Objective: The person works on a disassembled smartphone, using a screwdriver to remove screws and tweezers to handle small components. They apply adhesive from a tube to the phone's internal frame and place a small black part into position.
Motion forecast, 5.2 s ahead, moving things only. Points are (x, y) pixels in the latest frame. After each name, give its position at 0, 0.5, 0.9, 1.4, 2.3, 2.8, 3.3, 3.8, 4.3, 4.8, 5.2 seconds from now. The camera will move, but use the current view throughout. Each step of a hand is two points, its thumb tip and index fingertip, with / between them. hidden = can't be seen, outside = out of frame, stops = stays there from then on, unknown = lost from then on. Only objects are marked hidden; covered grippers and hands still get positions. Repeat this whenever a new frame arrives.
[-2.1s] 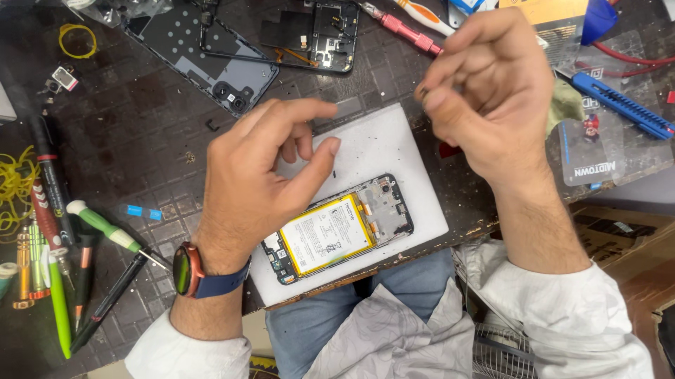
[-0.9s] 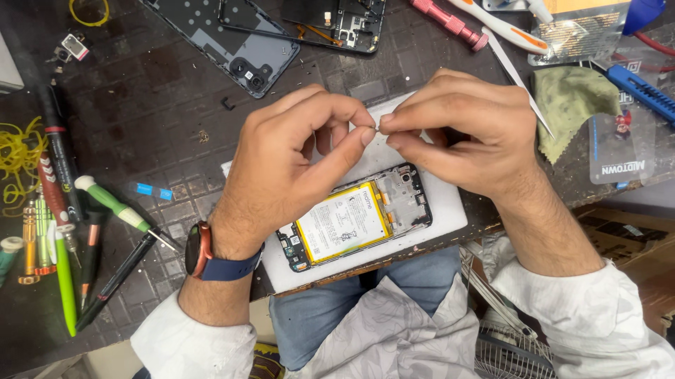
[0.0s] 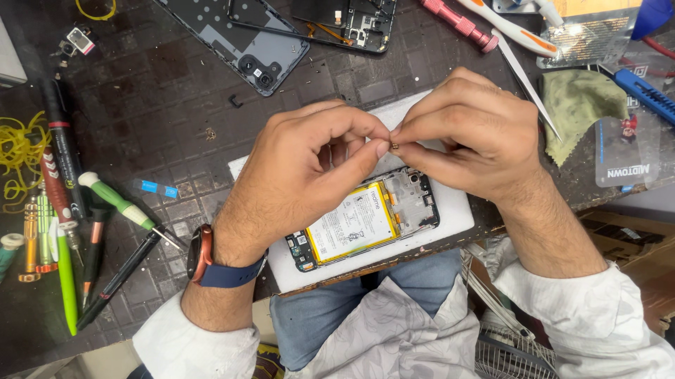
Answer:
tiny black and gold phone component: (394, 146) (388, 143) (391, 144) (409, 143) (433, 188) (434, 196) (432, 189) stops
silver metal tweezers: (525, 82) (525, 82) (525, 82) (525, 82) (525, 82) (525, 82) (525, 82) (525, 82) (538, 104) (660, 108) (540, 207)
left hand: (383, 150)/(382, 137) (381, 152)/(378, 145) (384, 154)/(379, 150) (388, 149)/(388, 134) (386, 140)/(394, 110) (384, 141)/(392, 111) (385, 142)/(393, 112) (384, 146)/(392, 121) (386, 147)/(392, 126) (392, 150)/(398, 130) (412, 194)/(422, 179)
right hand: (392, 144)/(402, 130) (391, 148)/(400, 131) (391, 142)/(404, 133) (418, 151)/(424, 133) (440, 195)/(436, 174) (442, 198)/(435, 182) (444, 196)/(439, 185) (536, 104)/(544, 89) (550, 127)/(555, 109) (657, 113)/(662, 109) (503, 198)/(526, 193)

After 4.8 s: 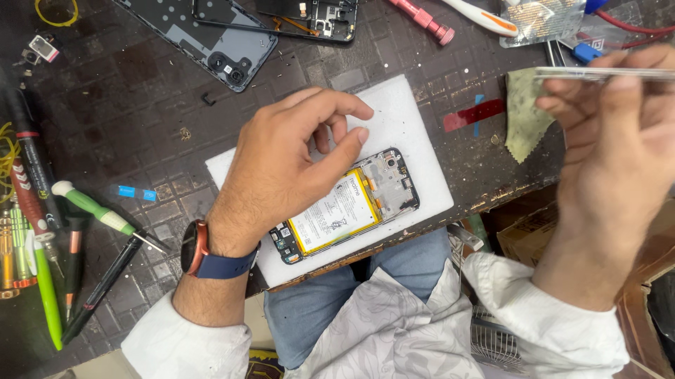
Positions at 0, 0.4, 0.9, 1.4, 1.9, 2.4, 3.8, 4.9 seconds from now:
silver metal tweezers: (612, 74) (507, 177) (491, 189) (489, 187) (490, 188) (492, 186) (486, 183) (484, 191)
left hand: (363, 134)/(368, 114) (387, 175)/(396, 161) (385, 180)/(399, 168) (384, 181)/(397, 171) (386, 180)/(398, 173) (388, 181)/(400, 163) (387, 181)/(398, 160) (384, 181)/(394, 164)
right hand: (613, 80)/(617, 76) (476, 173)/(497, 167) (461, 184)/(487, 178) (457, 183)/(484, 175) (459, 181)/(486, 173) (465, 176)/(487, 175) (464, 179)/(473, 180) (459, 188)/(473, 186)

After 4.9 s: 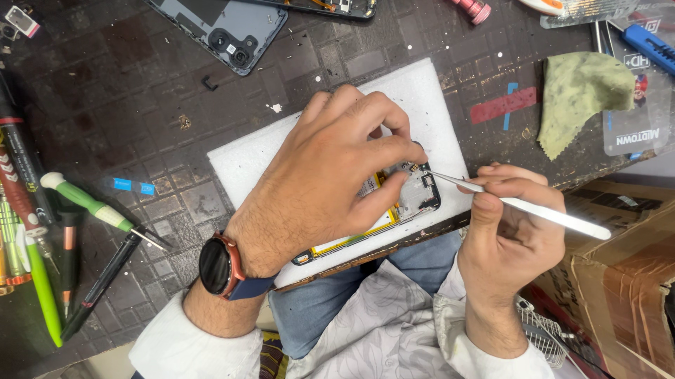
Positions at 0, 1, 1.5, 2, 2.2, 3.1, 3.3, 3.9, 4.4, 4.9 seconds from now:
left hand: (401, 181)/(414, 164) (401, 187)/(413, 163) (400, 190)/(414, 162) (400, 190)/(414, 165) (401, 188)/(416, 165) (412, 187)/(406, 172) (412, 188)/(404, 173) (408, 187)/(411, 163) stops
right hand: (484, 189)/(498, 186) (472, 190)/(487, 190) (472, 187)/(486, 187) (472, 185)/(483, 187) (478, 187)/(487, 187) (480, 190)/(489, 191) (480, 191)/(489, 191) (488, 189)/(499, 189) (482, 193)/(491, 195) (478, 192)/(487, 194)

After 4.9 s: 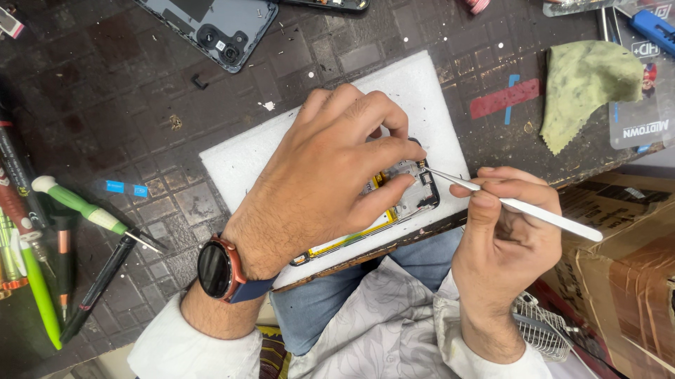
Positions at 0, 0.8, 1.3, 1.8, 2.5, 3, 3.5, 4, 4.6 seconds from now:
silver metal tweezers: (514, 203) (514, 202) (508, 208) (496, 219) (481, 232) (469, 241) (513, 222) (499, 223) (497, 228)
right hand: (482, 188)/(491, 190) (483, 186)/(493, 190) (478, 191)/(490, 191) (466, 195)/(486, 197) (451, 204)/(475, 210) (441, 206)/(467, 214) (478, 202)/(500, 203) (461, 198)/(487, 198) (459, 203)/(487, 203)

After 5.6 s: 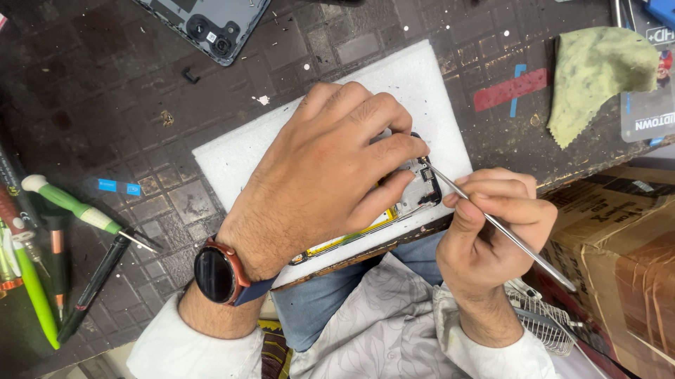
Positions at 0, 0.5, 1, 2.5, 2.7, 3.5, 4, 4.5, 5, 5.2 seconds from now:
silver metal tweezers: (500, 226) (503, 220) (504, 223) (576, 132) (580, 127) (581, 145) outside outside outside outside
left hand: (410, 178)/(414, 155) (411, 177)/(413, 155) (411, 175)/(411, 155) (393, 162)/(401, 139) (360, 127)/(368, 107) (151, 40)/(138, 34) (130, 32)/(111, 32) (170, 19)/(147, 14) (183, 15)/(170, 14) (184, 20)/(169, 14)
right hand: (457, 198)/(486, 197) (463, 189)/(489, 193) (455, 178)/(479, 190) (533, 117)/(540, 124) (541, 114)/(548, 121) (541, 132)/(563, 125) outside outside outside outside

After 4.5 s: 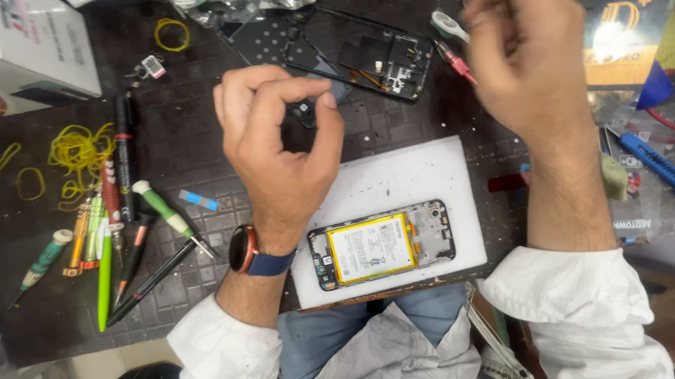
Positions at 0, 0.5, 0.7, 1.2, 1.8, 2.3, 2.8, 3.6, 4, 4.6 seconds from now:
silver metal tweezers: (494, 69) (437, 44) (438, 34) (423, 83) (451, 110) (563, 141) (531, 219) (505, 215) stops
left hand: (324, 100)/(318, 96) (329, 99)/(326, 98) (331, 102)/(328, 98) (383, 133)/(379, 113) (390, 186)/(397, 175) (376, 190)/(394, 166) (412, 213)/(405, 192) (408, 224)/(411, 206) stops
right hand: (479, 28)/(471, 22) (422, 58)/(442, 51) (428, 46)/(446, 34) (404, 112)/(407, 113) (432, 131)/(420, 126) (529, 143)/(517, 137) (483, 212)/(492, 208) (465, 209)/(474, 205) (466, 208)/(477, 206) (463, 209)/(471, 206)

